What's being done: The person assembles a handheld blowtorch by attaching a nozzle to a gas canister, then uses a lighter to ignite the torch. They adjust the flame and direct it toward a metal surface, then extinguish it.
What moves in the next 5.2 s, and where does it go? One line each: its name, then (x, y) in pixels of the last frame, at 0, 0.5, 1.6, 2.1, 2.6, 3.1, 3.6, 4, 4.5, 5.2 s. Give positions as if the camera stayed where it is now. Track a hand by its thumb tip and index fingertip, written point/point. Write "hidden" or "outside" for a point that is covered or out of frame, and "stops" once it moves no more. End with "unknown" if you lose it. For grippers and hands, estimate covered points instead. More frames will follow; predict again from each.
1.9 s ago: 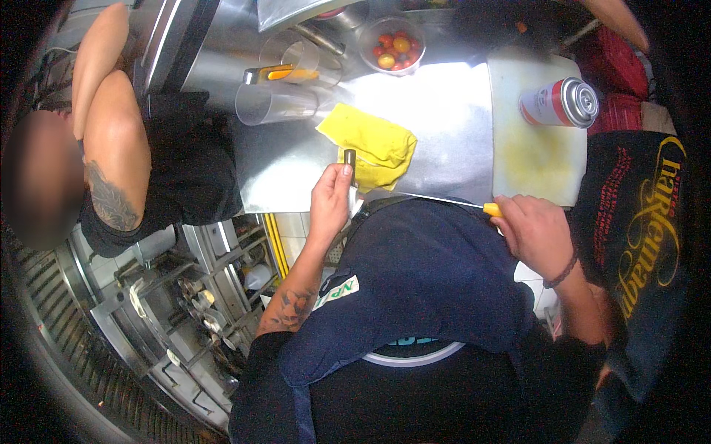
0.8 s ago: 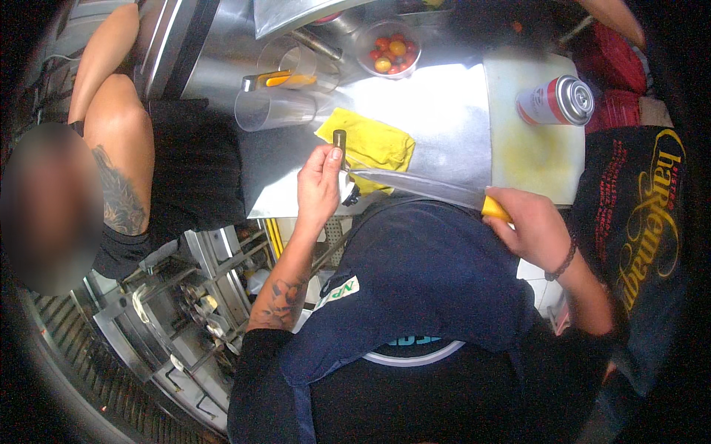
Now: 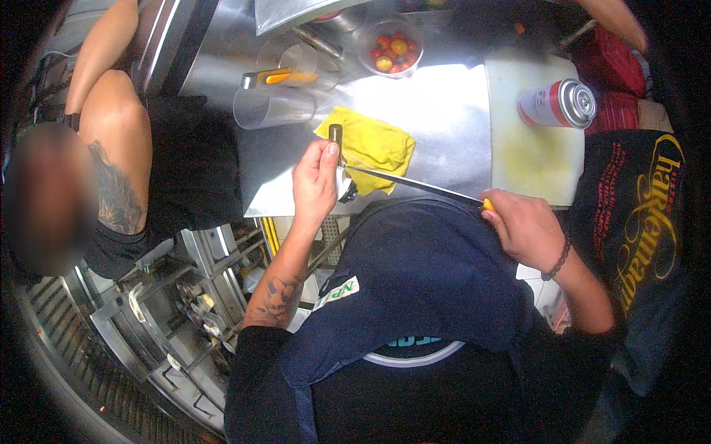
white blowtorch head with metal nozzle: (340, 169) (341, 180) (349, 193) (346, 200) (345, 206) (342, 206) (342, 205) (342, 204) (339, 198) (339, 196)
yellow-handled chef's knife: (453, 195) (465, 208) (470, 208) (470, 205) (467, 194) (466, 208) (468, 204) (467, 205) (462, 205) (463, 200)
left hand: (334, 144)/(339, 152) (327, 146)/(347, 160) (345, 165)/(353, 174) (340, 171)/(352, 184) (345, 171)/(351, 189) (331, 173)/(346, 186) (332, 171)/(346, 182) (335, 170)/(344, 182) (331, 165)/(338, 176) (329, 163)/(335, 173)
right hand: (488, 216)/(489, 202) (495, 229)/(504, 218) (510, 220)/(513, 206) (519, 214)/(506, 175) (515, 203)/(499, 175) (510, 221)/(494, 192) (517, 222)/(499, 190) (516, 223)/(498, 184) (513, 218)/(499, 186) (508, 219)/(504, 186)

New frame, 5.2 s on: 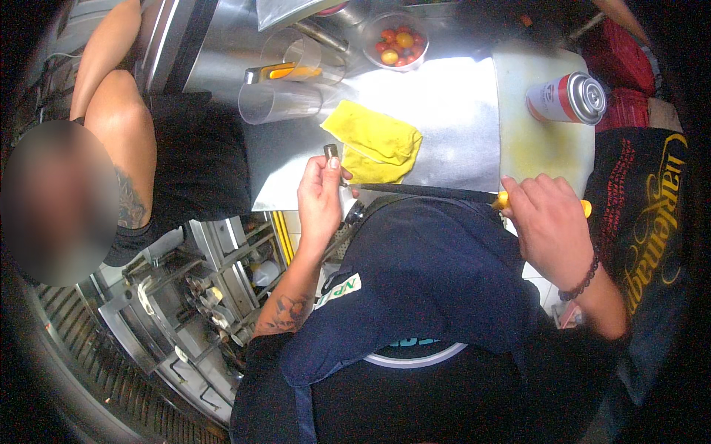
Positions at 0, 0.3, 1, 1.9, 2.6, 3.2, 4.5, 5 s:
white blowtorch head with metal nozzle: (344, 191) (345, 190) (344, 187) (333, 177) (345, 168) (400, 195) (400, 180) (397, 184)
yellow-handled chef's knife: (469, 196) (467, 200) (466, 208) (452, 199) (466, 149) (454, 137) stops
left hand: (334, 158)/(341, 168) (333, 159)/(340, 168) (335, 157)/(342, 166) (323, 147)/(326, 153) (331, 159)/(331, 150) (394, 210)/(379, 186) (372, 193)/(366, 156) (389, 201)/(386, 158)
right hand: (516, 217)/(511, 183) (511, 230)/(508, 184) (512, 223)/(504, 194) (486, 223)/(492, 214) (500, 175)/(499, 151) (411, 217)/(407, 174) (413, 203)/(429, 168) (408, 210)/(425, 172)

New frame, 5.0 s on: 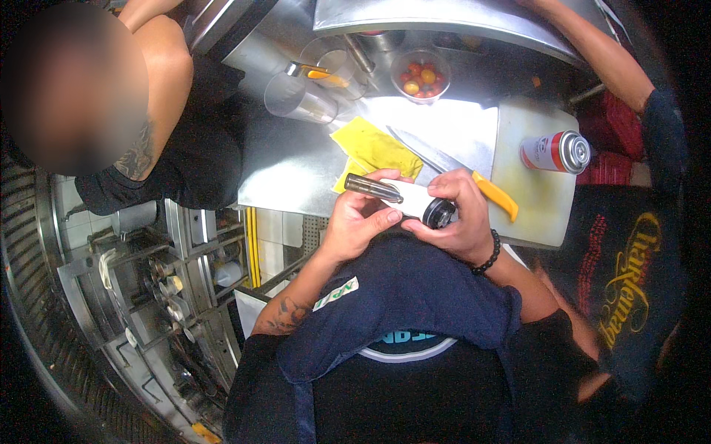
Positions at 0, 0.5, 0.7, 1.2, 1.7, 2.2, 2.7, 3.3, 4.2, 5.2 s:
white blowtorch head with metal nozzle: (404, 198) (365, 186) (341, 180) (307, 170) (310, 168) (332, 166) (365, 167) (391, 174) (413, 177) (405, 206)
yellow-handled chef's knife: (452, 166) (458, 172) (454, 174) (418, 213) (420, 214) (438, 198) (453, 201) (484, 198) (514, 188) (519, 173)
left hand: (396, 212)/(398, 174) (346, 171)/(371, 161) (321, 162)/(341, 151) (288, 152)/(302, 142) (292, 150)/(308, 140) (330, 146)/(332, 143) (366, 147)/(370, 150) (393, 151)/(396, 155) (412, 155)/(413, 162) (375, 179)/(405, 179)
right hand: (409, 224)/(433, 191) (484, 193)/(485, 172) (479, 200)/(474, 180) (457, 250)/(448, 229) (457, 249)/(448, 228) (486, 214)/(476, 180) (484, 230)/(491, 210) (513, 219)/(516, 209) (527, 214)/(528, 200) (425, 178)/(424, 173)

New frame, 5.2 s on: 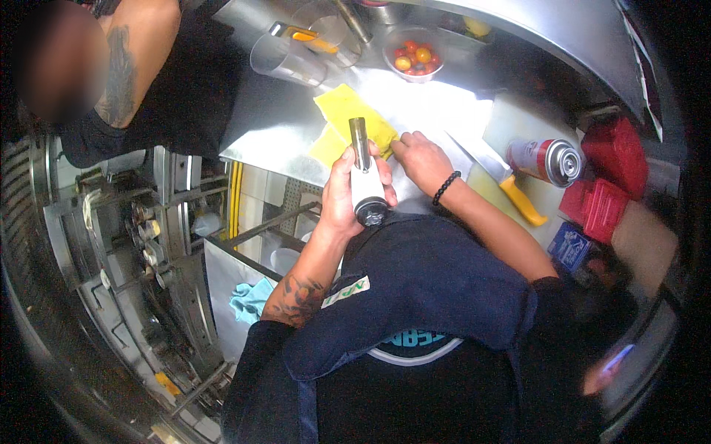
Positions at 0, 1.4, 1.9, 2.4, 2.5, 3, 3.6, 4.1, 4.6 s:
white blowtorch head with metal nozzle: (366, 180) (365, 193) (377, 188) (396, 195) stops
tiny metal screw: hidden hidden (423, 179) (409, 188) stops
left hand: (340, 147)/(371, 152) (336, 163)/(368, 163) (354, 157)/(383, 156) (388, 171)/(398, 163) (390, 172)/(399, 161) (393, 174)/(400, 162) (398, 175)/(403, 161) (394, 177)/(402, 165) (392, 176)/(398, 165)
right hand: (402, 157)/(402, 152) (428, 154)/(428, 152) (431, 179)/(425, 172) (416, 198)/(420, 185) (415, 200)/(421, 189) (417, 203)/(427, 195) (417, 207)/(427, 200) (417, 205)/(419, 192) (414, 203)/(416, 191)

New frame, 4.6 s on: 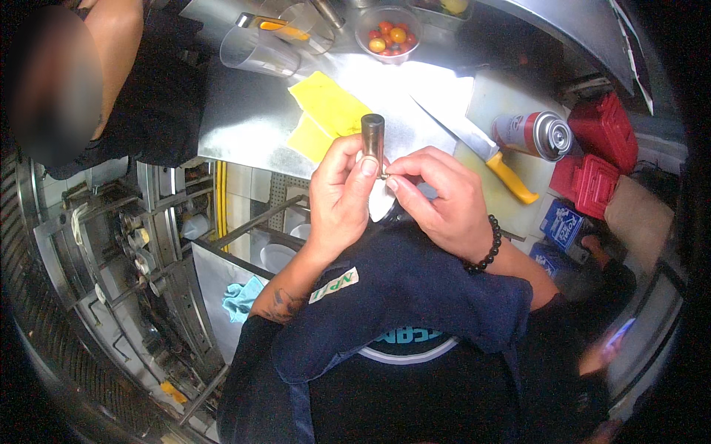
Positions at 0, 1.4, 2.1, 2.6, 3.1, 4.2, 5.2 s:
white blowtorch head with metal nozzle: (379, 182) (377, 172) (380, 167) (379, 171) (383, 177) (361, 169) (404, 159)
yellow-handled chef's knife: (480, 148) (480, 148) (480, 148) (480, 148) (480, 148) (479, 144) (500, 153)
left hand: (370, 159)/(376, 147) (370, 157)/(370, 145) (370, 150)/(373, 145) (370, 145)/(382, 147) (378, 155)/(378, 149) (344, 142)/(370, 146) (391, 136)/(412, 142)
right hand: (396, 187)/(396, 174) (394, 171)/(393, 164) (390, 172)/(398, 167) (395, 177)/(396, 164) (396, 178)/(401, 170) (504, 187)/(501, 159) (635, 185)/(629, 158)

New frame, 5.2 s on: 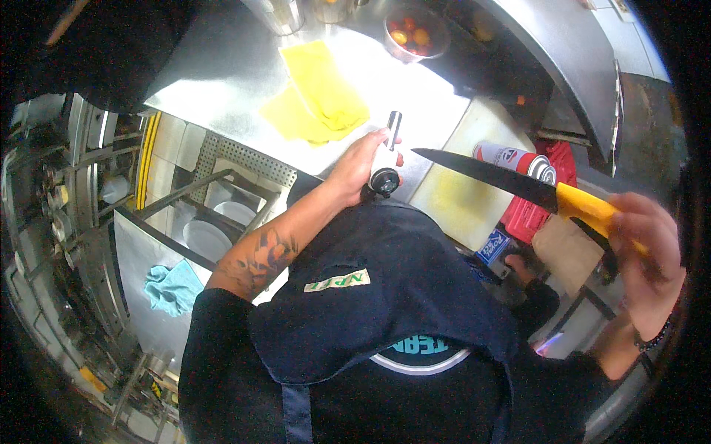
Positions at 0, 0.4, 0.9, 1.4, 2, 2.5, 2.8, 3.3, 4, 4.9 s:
yellow-handled chef's knife: (533, 191) (524, 190) (520, 187) (518, 185) (513, 184) (510, 180) (503, 192) (503, 186) (495, 202) (512, 200)
left hand: (381, 131)/(397, 142) (385, 133)/(399, 144) (383, 132)/(400, 144) (383, 131)/(398, 143) (383, 132)/(398, 143) (387, 134)/(403, 148) (388, 134)/(403, 148) (390, 137)/(405, 152) (391, 142)/(405, 155) (390, 143)/(404, 156)
right hand: (622, 242)/(624, 225) (613, 236)/(615, 221) (607, 232)/(611, 217) (607, 228)/(611, 214) (608, 237)/(611, 217) (623, 237)/(638, 208) (615, 253)/(637, 224) (612, 284)/(636, 240) (608, 308)/(625, 252) (617, 256)/(639, 209)

